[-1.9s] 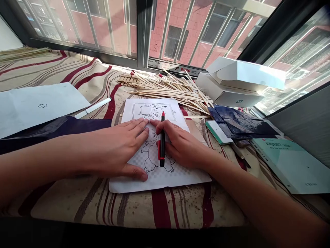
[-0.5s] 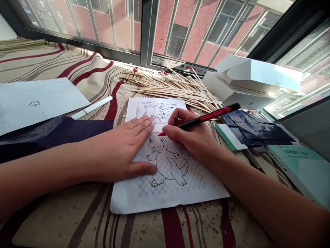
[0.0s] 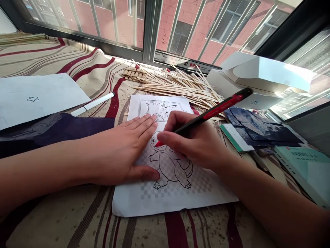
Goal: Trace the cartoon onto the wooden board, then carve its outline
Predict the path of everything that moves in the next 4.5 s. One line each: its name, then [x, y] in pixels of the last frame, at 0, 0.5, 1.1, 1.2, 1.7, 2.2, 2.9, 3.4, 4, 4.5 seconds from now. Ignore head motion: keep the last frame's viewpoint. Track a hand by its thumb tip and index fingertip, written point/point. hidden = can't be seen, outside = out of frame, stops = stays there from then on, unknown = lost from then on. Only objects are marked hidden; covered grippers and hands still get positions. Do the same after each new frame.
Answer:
black and red pen: [206, 116] [201, 120] [204, 121] [205, 122] [204, 121] [206, 121] [202, 119] [201, 118] [202, 117] [200, 115]
right hand: [153, 141]/[173, 137] [153, 146]/[170, 143] [157, 146]/[171, 145] [157, 145]/[171, 144] [153, 149]/[171, 145] [155, 146]/[171, 145] [148, 144]/[166, 144] [146, 141]/[165, 143] [149, 137]/[163, 141] [148, 136]/[164, 139]

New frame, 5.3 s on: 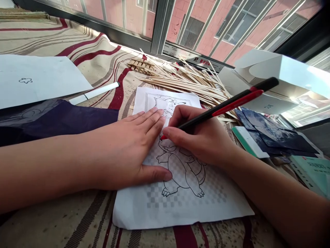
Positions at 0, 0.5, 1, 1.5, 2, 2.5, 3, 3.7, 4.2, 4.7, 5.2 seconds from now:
black and red pen: [221, 109] [216, 109] [219, 107] [220, 102] [216, 107] stops
right hand: [160, 133]/[175, 133] [158, 134]/[175, 135] [157, 131]/[175, 134] [162, 119]/[181, 124] [155, 130]/[175, 132] [160, 127]/[177, 132] [163, 129]/[178, 134] [161, 132]/[177, 137] [159, 133]/[175, 136] [162, 131]/[178, 134] [161, 131]/[178, 134]

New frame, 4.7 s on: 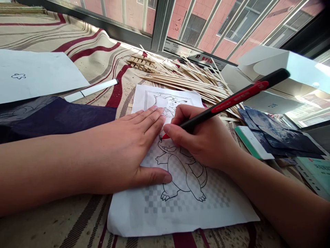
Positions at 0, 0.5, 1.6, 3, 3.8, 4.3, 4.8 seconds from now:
black and red pen: [227, 105] [224, 105] [222, 105] [223, 102] [220, 107] [218, 108] [220, 105]
left hand: [173, 177]/[166, 120] [172, 177]/[167, 120] [172, 177]/[166, 120] [165, 178]/[165, 119] [169, 176]/[166, 120] [170, 180]/[166, 121] [172, 176]/[166, 119]
right hand: [162, 129]/[179, 133] [160, 130]/[179, 133] [159, 131]/[178, 133] [162, 126]/[180, 131] [153, 134]/[174, 133] [154, 137]/[174, 135] [154, 130]/[176, 130]

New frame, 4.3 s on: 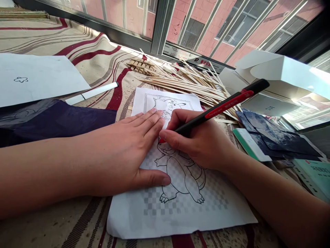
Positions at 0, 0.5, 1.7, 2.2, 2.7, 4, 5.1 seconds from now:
black and red pen: [215, 112] [217, 109] [224, 102] [224, 101] [227, 100] [230, 98] [232, 95]
right hand: [153, 140]/[173, 137] [153, 133]/[174, 133] [155, 122]/[176, 130] [158, 122]/[176, 128] [162, 122]/[179, 128] [170, 121]/[185, 126] [176, 126]/[188, 132]

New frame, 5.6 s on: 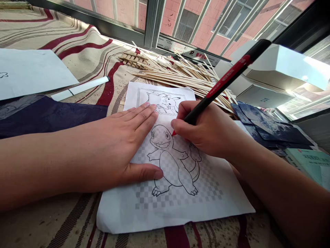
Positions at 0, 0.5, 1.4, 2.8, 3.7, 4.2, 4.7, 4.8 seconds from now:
black and red pen: [222, 85] [220, 87] [253, 111] [242, 114] [239, 114] [243, 115] [247, 111] [247, 110]
right hand: [171, 125]/[183, 127] [170, 128]/[185, 130] [173, 127]/[190, 129] [172, 138]/[191, 143] [170, 142]/[188, 144] [171, 140]/[190, 144] [175, 139]/[191, 144] [175, 139]/[192, 144]

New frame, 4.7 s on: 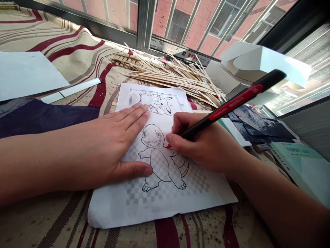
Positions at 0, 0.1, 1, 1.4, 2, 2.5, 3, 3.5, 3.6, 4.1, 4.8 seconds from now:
black and red pen: [227, 109] [228, 108] [230, 110] [230, 108] [228, 109] [230, 106] stops
left hand: [152, 166]/[147, 116] [151, 166]/[148, 115] [144, 168]/[151, 115] [141, 168]/[150, 114] [143, 168]/[150, 115] [150, 167]/[148, 115] [145, 167]/[150, 115] [146, 168]/[149, 115] [146, 168]/[149, 116] [142, 170]/[149, 114] [143, 169]/[149, 115]
right hand: [166, 138]/[180, 142] [165, 137]/[181, 142] [166, 140]/[182, 142] [167, 140]/[184, 142] [166, 140]/[185, 142] [169, 140]/[187, 141] [172, 139]/[189, 142] [174, 138]/[190, 140] [174, 139]/[191, 142] [175, 140]/[190, 143] [176, 142]/[190, 144]

